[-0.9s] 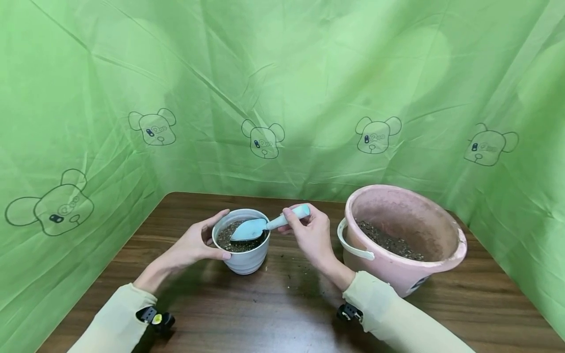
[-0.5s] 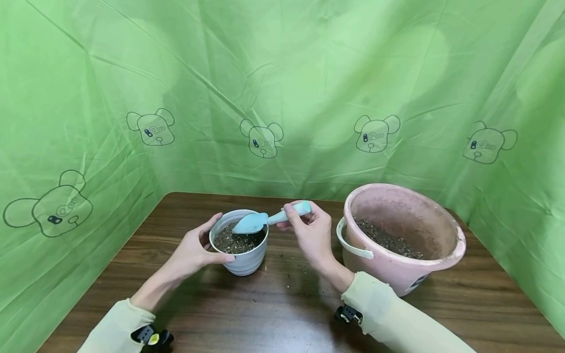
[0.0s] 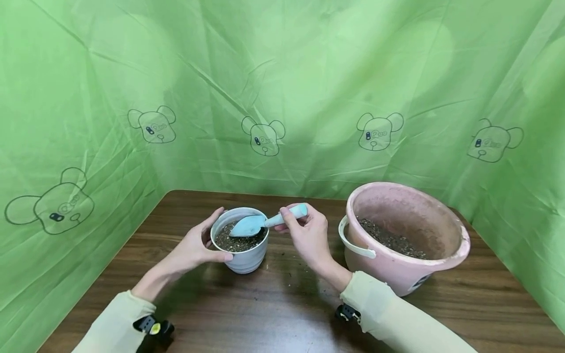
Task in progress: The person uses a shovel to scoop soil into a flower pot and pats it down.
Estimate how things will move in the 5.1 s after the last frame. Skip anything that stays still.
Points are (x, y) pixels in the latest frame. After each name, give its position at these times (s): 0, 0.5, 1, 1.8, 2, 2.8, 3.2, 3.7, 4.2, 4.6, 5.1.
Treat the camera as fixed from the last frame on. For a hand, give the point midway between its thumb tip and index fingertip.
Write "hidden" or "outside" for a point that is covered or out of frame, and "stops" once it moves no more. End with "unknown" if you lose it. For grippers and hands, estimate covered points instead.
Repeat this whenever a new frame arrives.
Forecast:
light blue plastic shovel: (266, 223) (266, 225) (267, 222) (269, 223) (268, 224) (258, 226) (258, 226) (262, 230) (261, 227) (254, 231) (261, 231)
left hand: (223, 232) (224, 234) (224, 235) (223, 233) (221, 235) (216, 234) (218, 236) stops
right hand: (281, 211) (282, 215) (284, 211) (283, 212) (283, 213) (274, 214) (274, 215) (274, 218) (275, 216) (269, 221) (272, 222)

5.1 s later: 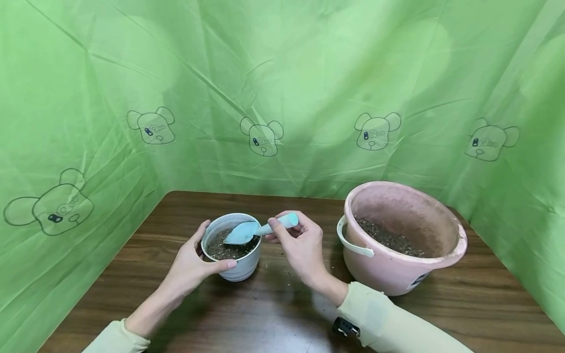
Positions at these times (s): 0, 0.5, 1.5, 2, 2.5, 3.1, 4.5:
light blue plastic shovel: (260, 230) (258, 225) (255, 227) (258, 217) (285, 197) (379, 183) (414, 235)
left hand: (217, 241) (215, 240) (215, 237) (216, 238) (214, 235) (223, 218) (292, 257)
right hand: (270, 222) (274, 217) (274, 213) (276, 206) (312, 180) (422, 168) (432, 208)

